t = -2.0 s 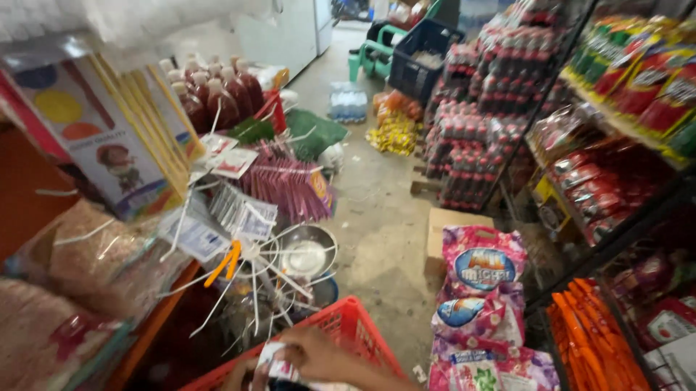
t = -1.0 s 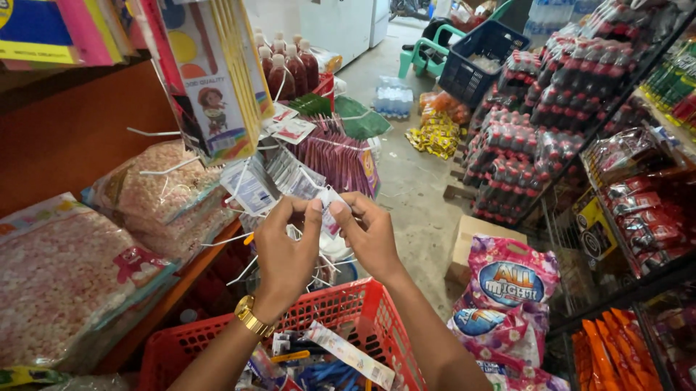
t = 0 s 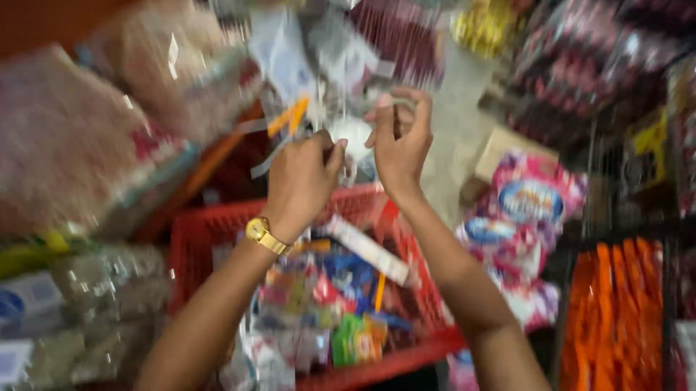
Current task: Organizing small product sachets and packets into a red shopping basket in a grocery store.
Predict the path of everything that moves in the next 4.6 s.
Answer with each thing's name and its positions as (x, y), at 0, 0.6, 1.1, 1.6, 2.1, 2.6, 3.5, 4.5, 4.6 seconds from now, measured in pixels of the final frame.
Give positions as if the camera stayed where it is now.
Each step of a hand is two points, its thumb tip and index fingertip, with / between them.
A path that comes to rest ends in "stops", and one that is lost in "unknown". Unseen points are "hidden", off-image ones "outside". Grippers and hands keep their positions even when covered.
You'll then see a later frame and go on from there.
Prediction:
white and pink sachet: hidden hidden (311, 303) (316, 240) (321, 234) (334, 208) (397, 108) (368, 74) (368, 74)
left hand: (344, 146)/(330, 158) (291, 281)/(290, 280) (319, 242)/(315, 257) (317, 244)/(320, 242) (319, 239)/(313, 248) (316, 202)/(319, 201) (383, 95)/(376, 97) (338, 87)/(326, 90) (340, 99)/(328, 101)
right hand: (383, 100)/(391, 96) (323, 315)/(317, 313) (310, 321)/(309, 314) (330, 234)/(327, 225) (341, 216)/(340, 217) (343, 211)/(341, 203) (413, 100)/(403, 104) (375, 95)/(374, 103) (377, 108)/(374, 117)

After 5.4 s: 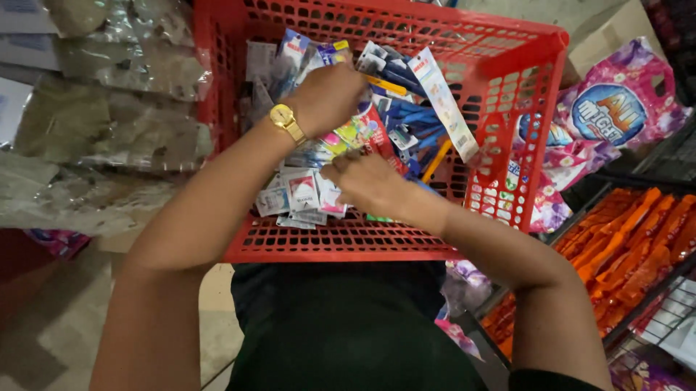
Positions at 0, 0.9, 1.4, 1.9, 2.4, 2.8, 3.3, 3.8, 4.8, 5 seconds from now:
white and pink sachet: (329, 191) (395, 100) (396, 108) (391, 101) (476, 38) outside outside outside hidden hidden
left hand: (355, 101)/(357, 100) (393, 92)/(385, 92) (394, 85)/(392, 87) (387, 75)/(383, 75) (464, 20)/(455, 19) outside outside outside (358, 84)/(355, 85) (353, 73)/(353, 75)
right hand: (340, 202)/(330, 179) (400, 97)/(412, 94) (408, 88)/(411, 83) (401, 89)/(404, 85) (483, 31)/(479, 22) outside outside outside (323, 199)/(325, 180) (321, 198)/(324, 182)

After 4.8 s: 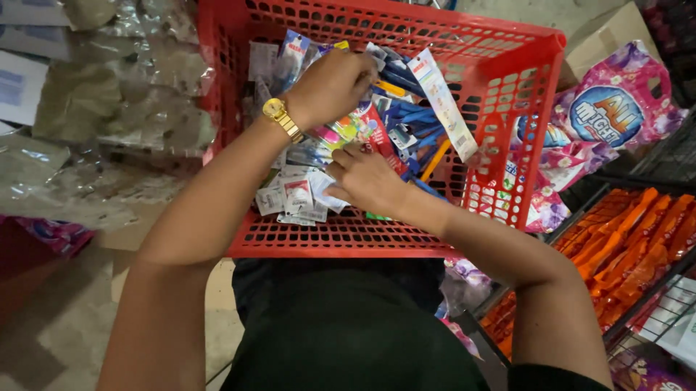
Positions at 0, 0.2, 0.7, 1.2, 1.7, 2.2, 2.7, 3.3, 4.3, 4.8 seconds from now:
white sachet with blue print: (326, 190) (324, 192) (371, 117) (389, 115) (385, 109) (384, 113) (375, 109) outside outside hidden
left hand: (366, 79)/(363, 80) (362, 68)/(362, 71) (378, 73)/(368, 87) (388, 88)/(391, 84) (397, 90)/(400, 88) (399, 95)/(402, 93) (385, 74)/(389, 72) outside unknown
right hand: (330, 195)/(332, 175) (328, 193)/(331, 178) (378, 112)/(388, 106) (411, 90)/(416, 73) (413, 90)/(421, 82) (420, 86)/(417, 83) (422, 91)/(418, 82) outside outside outside

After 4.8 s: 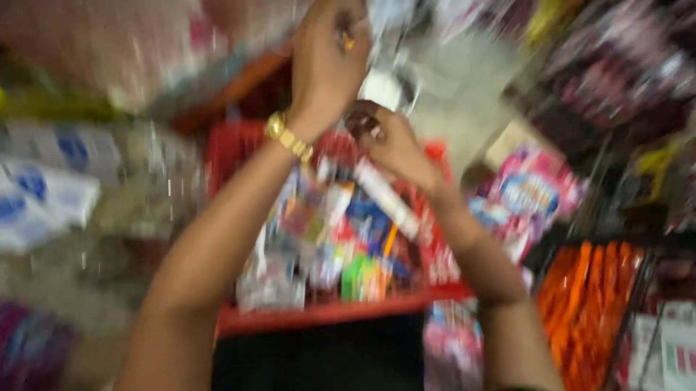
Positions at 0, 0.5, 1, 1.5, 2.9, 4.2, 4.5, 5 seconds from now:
white and pink sachet: (276, 280) (276, 280) (276, 280) (276, 279) (366, 187) (364, 199) (366, 202) (370, 200)
left hand: (366, 22)/(357, 19) (319, 199)/(322, 199) (327, 181)/(328, 183) (323, 178)/(325, 179) (328, 186)/(331, 183) (347, 205)/(349, 191) (347, 201)/(351, 189) (343, 191)/(352, 194)
right hand: (362, 126)/(350, 104) (324, 234)/(321, 231) (307, 275)/(292, 270) (292, 284)/(281, 276) (368, 182)/(373, 182) (357, 189)/(359, 186) (359, 187)/(359, 187) (355, 199)/(351, 189)

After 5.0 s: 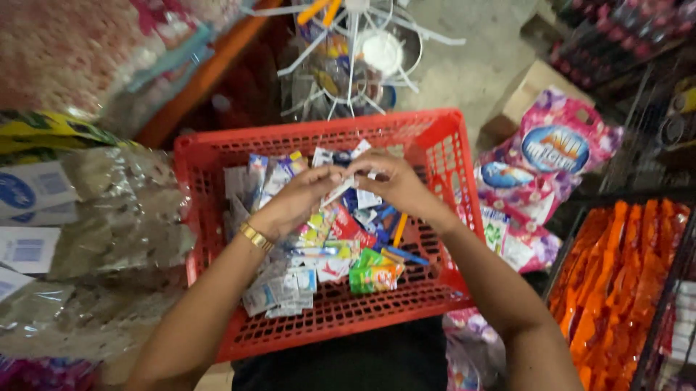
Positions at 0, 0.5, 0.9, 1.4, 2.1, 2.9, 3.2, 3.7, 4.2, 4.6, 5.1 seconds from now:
white and pink sachet: (338, 189) (357, 161) (412, 92) outside outside outside stops
white and teal sachet: hidden hidden hidden hidden hidden hidden hidden (256, 253) (256, 253) (256, 253) (272, 219)
left hand: (338, 178)/(350, 179) (352, 149)/(356, 143) (403, 72)/(405, 72) outside outside outside (365, 139)/(361, 141) (318, 160)/(321, 157) (314, 168)/(315, 157) (299, 142)/(304, 149) (303, 141)/(311, 141)
right hand: (353, 186)/(346, 176) (368, 148)/(368, 139) (429, 79)/(418, 71) outside outside outside (368, 153)/(371, 148) (388, 157)/(377, 153) (359, 179)/(362, 179) (287, 231)/(280, 224) (282, 218)/(287, 209)

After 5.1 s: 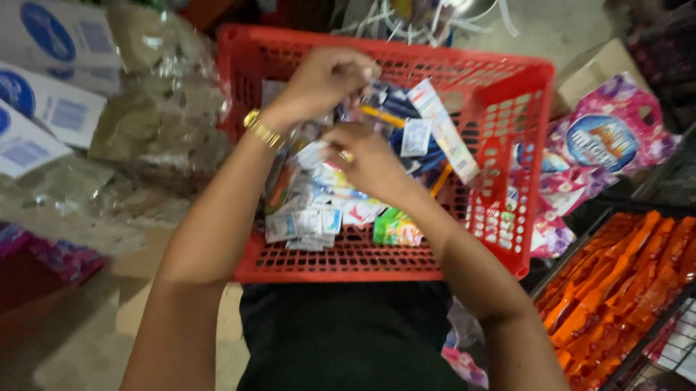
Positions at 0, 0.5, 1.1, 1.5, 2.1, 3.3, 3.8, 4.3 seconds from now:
white and teal sachet: (313, 154) (390, 82) (457, 51) outside outside hidden hidden hidden
white and teal sachet: hidden hidden hidden hidden hidden hidden (306, 186) (303, 201)
left hand: (367, 73)/(374, 75) (384, 86)/(385, 88) (425, 57)/(434, 43) outside outside (388, 77)/(378, 78) (317, 135)/(326, 134) (324, 119)/(322, 120)
right hand: (322, 156)/(328, 146) (419, 74)/(407, 73) (484, 47)/(471, 35) outside outside (425, 61)/(417, 43) (314, 200)/(308, 191) (309, 197)/(317, 191)

